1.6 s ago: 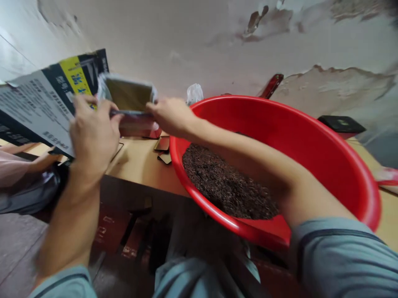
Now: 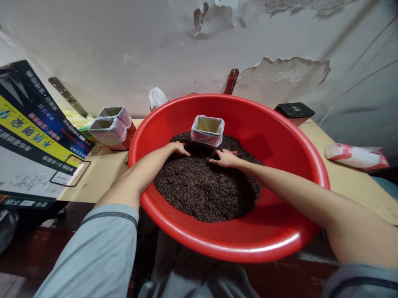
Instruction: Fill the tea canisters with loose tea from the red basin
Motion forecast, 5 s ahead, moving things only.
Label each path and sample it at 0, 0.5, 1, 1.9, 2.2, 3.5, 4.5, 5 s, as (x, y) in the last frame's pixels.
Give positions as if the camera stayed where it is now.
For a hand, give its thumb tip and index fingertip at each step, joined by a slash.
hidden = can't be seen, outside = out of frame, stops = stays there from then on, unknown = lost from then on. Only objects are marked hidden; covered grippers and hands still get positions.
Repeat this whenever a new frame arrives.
left hand: (191, 157)/(186, 146) (185, 147)/(185, 135) (190, 133)/(196, 130) (192, 134)/(197, 129) stops
right hand: (209, 161)/(214, 154) (205, 164)/(203, 160) (201, 118)/(201, 114) (191, 161)/(196, 155) (193, 163)/(193, 160) (203, 112)/(203, 109) (193, 165)/(196, 160) (193, 162)/(196, 164)

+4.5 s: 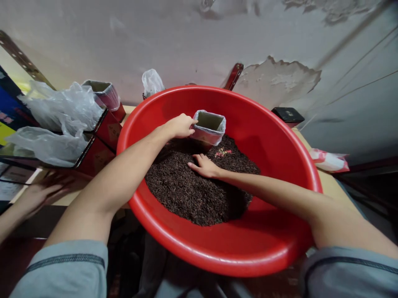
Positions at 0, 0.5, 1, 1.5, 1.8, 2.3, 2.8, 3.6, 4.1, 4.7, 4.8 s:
right hand: (189, 164)/(191, 158) (189, 160)/(192, 163) (202, 101)/(207, 104) (206, 106)/(204, 109) (209, 112)/(205, 113) (198, 148)/(192, 146) (181, 158)/(185, 154) (209, 93)/(207, 100) (205, 100)/(207, 101) (196, 159)/(195, 160) (193, 160)/(193, 164)

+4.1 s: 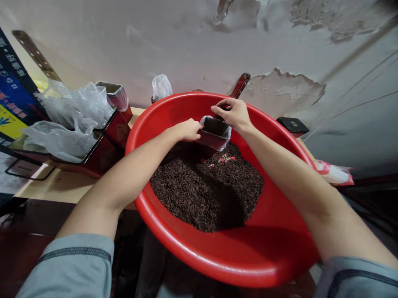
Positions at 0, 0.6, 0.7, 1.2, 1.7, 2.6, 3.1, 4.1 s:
right hand: (214, 106)/(215, 107) (200, 163)/(199, 164) (197, 164)/(197, 168) (194, 169)/(199, 177) (215, 109)/(220, 120) (226, 148)/(228, 142) (216, 151)/(216, 154) (199, 162)/(208, 160)

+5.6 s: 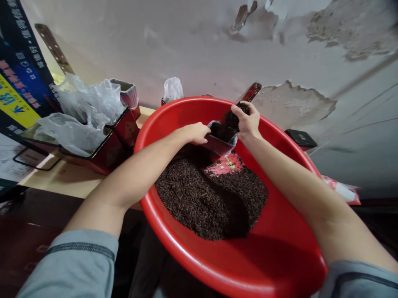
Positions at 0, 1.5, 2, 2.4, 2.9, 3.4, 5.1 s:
red tea canister with plastic liner: (220, 141) (218, 147) (220, 147) (220, 146) (220, 145) (217, 145) (214, 147)
right hand: (232, 104)/(234, 103) (206, 138)/(209, 134) (190, 195)/(192, 174) (189, 203)/(185, 182) (196, 199)/(187, 183) (221, 131)/(223, 120) (213, 141)/(210, 139)

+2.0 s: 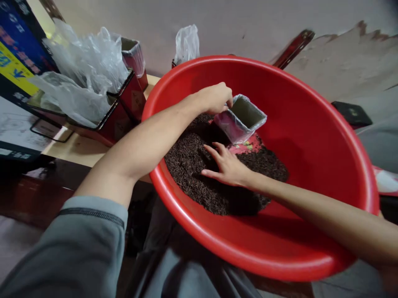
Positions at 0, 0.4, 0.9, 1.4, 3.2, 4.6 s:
red tea canister with plastic liner: (240, 120) (240, 119) (240, 118) (237, 118) (232, 120) (233, 121)
right hand: (201, 172)/(204, 150) (199, 179)/(196, 159) (207, 176)/(198, 159) (246, 98)/(251, 82) (231, 113)/(229, 111) (233, 111)/(227, 106)

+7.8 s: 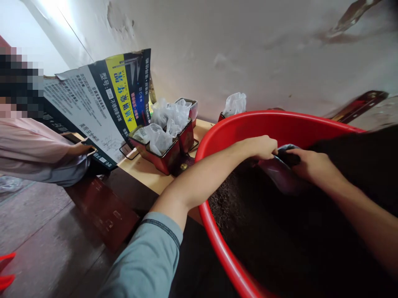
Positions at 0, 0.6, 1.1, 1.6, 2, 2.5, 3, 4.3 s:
red tea canister with plastic liner: (285, 171) (284, 168) (292, 169) (293, 168) (295, 161) (286, 166) stops
right hand: (287, 163)/(281, 161) (284, 163)/(283, 163) (231, 191)/(232, 176) (236, 202)/(237, 202) (276, 168)/(270, 174) (320, 128)/(309, 138) (302, 143)/(300, 141) (380, 138)/(325, 146)

